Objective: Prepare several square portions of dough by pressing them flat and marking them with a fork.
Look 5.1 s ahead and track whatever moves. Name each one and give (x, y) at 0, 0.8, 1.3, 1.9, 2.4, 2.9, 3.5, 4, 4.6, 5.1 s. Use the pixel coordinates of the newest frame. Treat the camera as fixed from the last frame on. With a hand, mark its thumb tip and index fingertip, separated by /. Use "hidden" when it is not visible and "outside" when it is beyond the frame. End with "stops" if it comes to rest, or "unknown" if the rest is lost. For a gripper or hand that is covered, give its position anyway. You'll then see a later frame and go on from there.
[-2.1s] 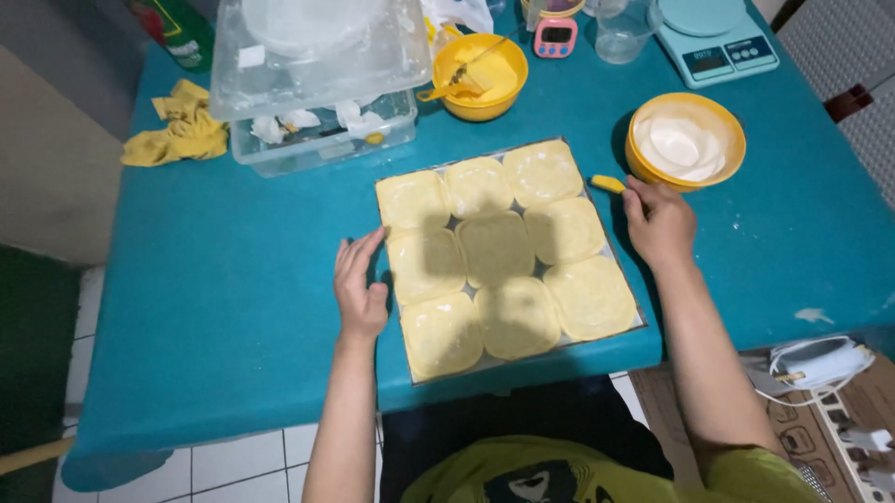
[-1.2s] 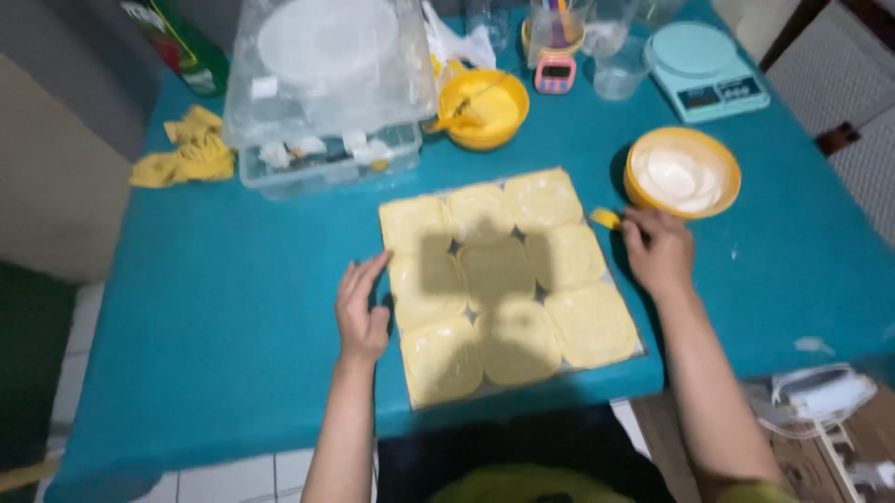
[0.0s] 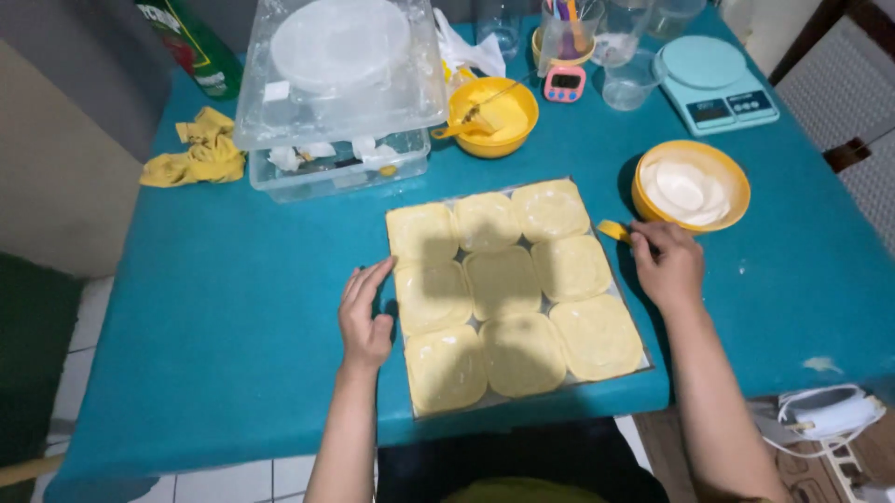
yellow plastic fork: (622, 235) (622, 234) (621, 235) (621, 234) (621, 235) (636, 255) stops
left hand: (385, 310)/(390, 259) (388, 310)/(391, 259) (386, 311)/(391, 259) (387, 309)/(393, 260) (386, 311)/(393, 261) (431, 344)/(429, 311) (423, 383)/(424, 351) (412, 371)/(416, 347) (430, 337)/(430, 336) (431, 424)/(424, 375)
right hand: (635, 234)/(634, 226) (632, 234)/(632, 225) (631, 234)/(631, 226) (632, 235)/(631, 227) (632, 235)/(631, 227) (463, 387)/(469, 332) (441, 385)/(437, 344) (469, 364)/(463, 333) (454, 339)/(453, 323) (468, 415)/(469, 366)

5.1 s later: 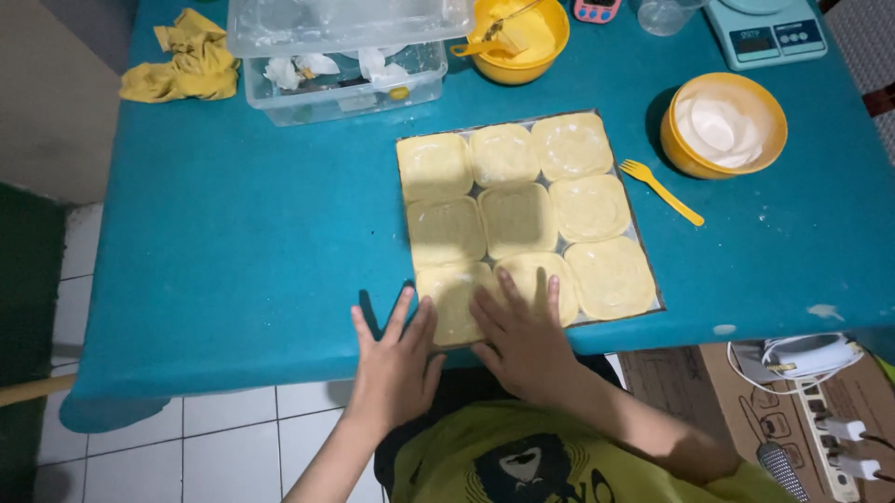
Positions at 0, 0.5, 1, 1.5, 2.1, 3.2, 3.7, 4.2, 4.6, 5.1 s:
left hand: (436, 355)/(430, 309) (432, 373)/(426, 314) (406, 351)/(415, 298) (436, 346)/(442, 300) (442, 370)/(421, 290) (473, 410)/(448, 324) (528, 381)/(486, 278) (525, 393)/(484, 293) (466, 409)/(427, 324) (460, 383)/(428, 283)
right hand: (473, 349)/(475, 302) (443, 373)/(446, 325) (427, 336)/(429, 286) (467, 335)/(469, 289) (442, 352)/(444, 305) (495, 361)/(482, 317) (505, 313)/(505, 273) (506, 346)/(506, 299) (474, 357)/(469, 317) (457, 327)/(458, 286)

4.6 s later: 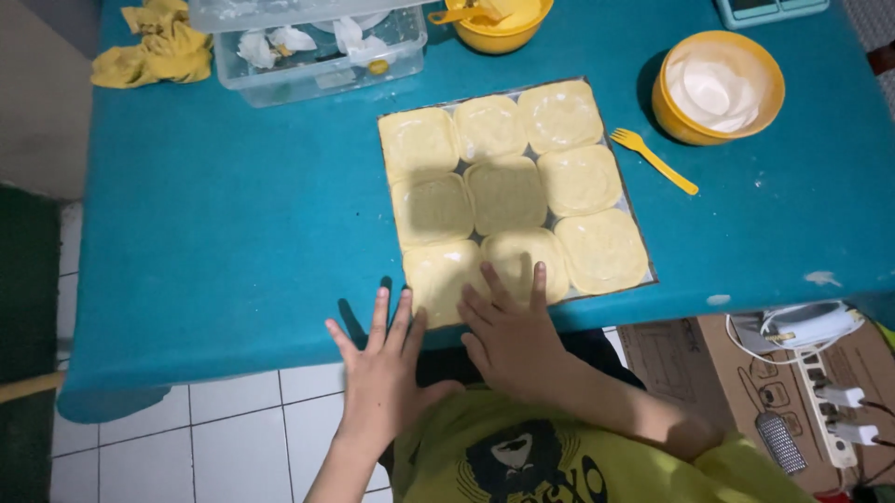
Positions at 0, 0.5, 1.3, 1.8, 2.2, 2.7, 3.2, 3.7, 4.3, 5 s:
left hand: (459, 393)/(417, 309) (453, 366)/(417, 267) (447, 398)/(406, 287) (450, 369)/(414, 267) (455, 380)/(425, 273) (474, 406)/(449, 295) (458, 396)/(432, 304) (446, 394)/(426, 322) (461, 378)/(418, 274) (503, 398)/(465, 289)
right hand: (465, 340)/(460, 300) (448, 310)/(448, 269) (434, 354)/(429, 301) (437, 314)/(430, 274) (464, 311)/(454, 273) (469, 342)/(461, 294) (471, 329)/(464, 289) (478, 366)/(440, 325) (440, 321)/(441, 274) (684, 113)/(709, 120)

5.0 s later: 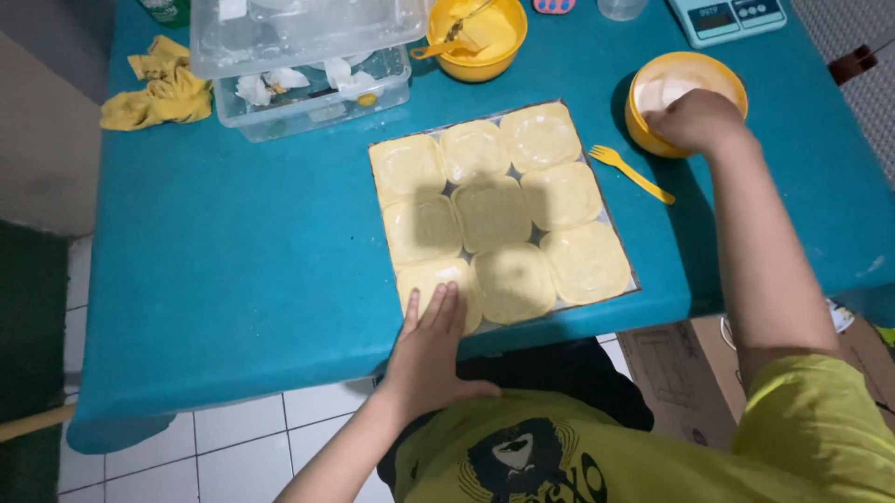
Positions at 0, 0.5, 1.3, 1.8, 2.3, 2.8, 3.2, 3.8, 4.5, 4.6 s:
yellow plastic fork: (632, 175) (632, 175) (632, 175) (632, 175) (605, 141) (453, 276) (428, 294) (455, 285) (427, 275) (433, 269)
clear round plastic cup: (681, 92) (675, 55) (429, 280) (442, 285) (681, 78) stops
left hand: (497, 396)/(453, 293) (496, 376)/(447, 274) (425, 294)/(407, 238) (415, 310)/(393, 246) (439, 341)/(383, 255) (411, 334)/(394, 258) (411, 325)/(415, 276) (411, 320)/(418, 282) (411, 325)/(405, 264) (414, 324)/(407, 266)
right hand: (651, 111)/(676, 116) (630, 115)/(637, 104) (444, 339)/(431, 323) (464, 305)/(454, 300) (618, 147)/(619, 137) (475, 276)/(465, 264) (431, 303)/(427, 284) (463, 296)/(456, 280) (432, 281)/(426, 263) (438, 280)/(432, 263)

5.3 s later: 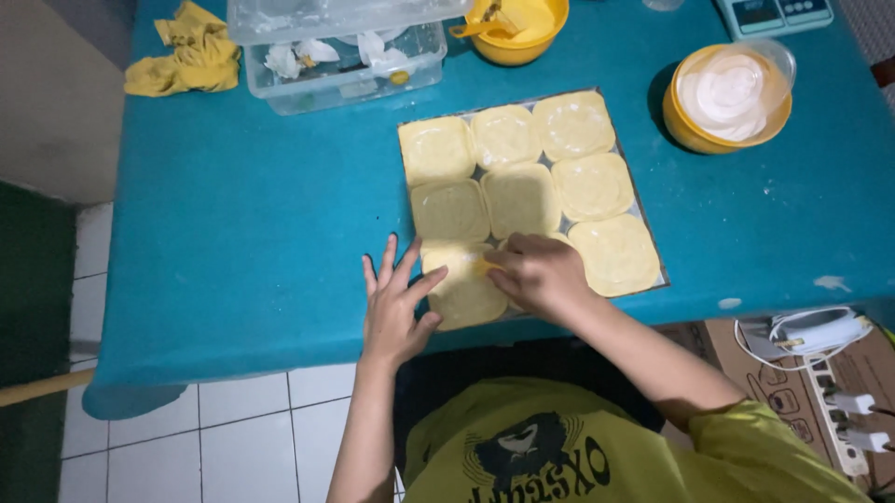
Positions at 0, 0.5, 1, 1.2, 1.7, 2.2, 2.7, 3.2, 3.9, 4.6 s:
yellow plastic fork: (487, 267) (491, 282) (481, 293) (478, 292) (693, 188) stops
left hand: (452, 313)/(446, 271) (446, 315)/(444, 269) (444, 312)/(442, 267) (445, 311)/(442, 266) (433, 308)/(427, 252) (434, 277)/(430, 228) (552, 153)/(542, 128) (553, 137)/(552, 116) (556, 144)/(562, 114) (393, 151)/(405, 134)
right hand: (493, 272)/(488, 255) (502, 295)/(497, 276) (490, 293)/(488, 278) (493, 295)/(489, 280) (747, 204)/(736, 183) (708, 155)/(702, 126) (588, 141)/(584, 109) (586, 136)/(573, 112) (582, 168)/(589, 136) (540, 173)/(557, 135)

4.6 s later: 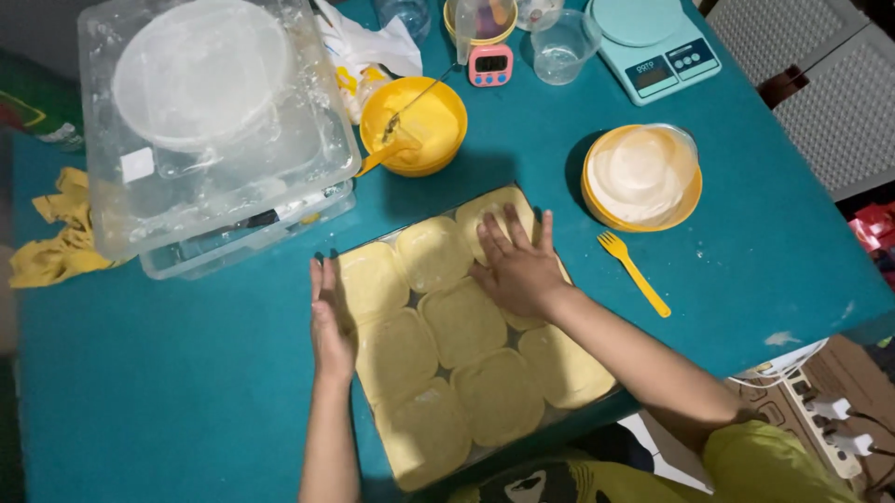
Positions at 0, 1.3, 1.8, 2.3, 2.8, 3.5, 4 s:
left hand: (314, 302)/(327, 261) (319, 316)/(333, 262) (322, 314)/(333, 262) (326, 315)/(331, 263) (327, 315)/(332, 261) (333, 316)/(333, 260) (401, 304)/(377, 258)
right hand: (476, 271)/(485, 224) (465, 251)/(473, 214) (485, 237)/(497, 199) (498, 258)/(511, 217) (494, 230)/(503, 198) (463, 275)/(474, 229) (506, 275)/(513, 234)

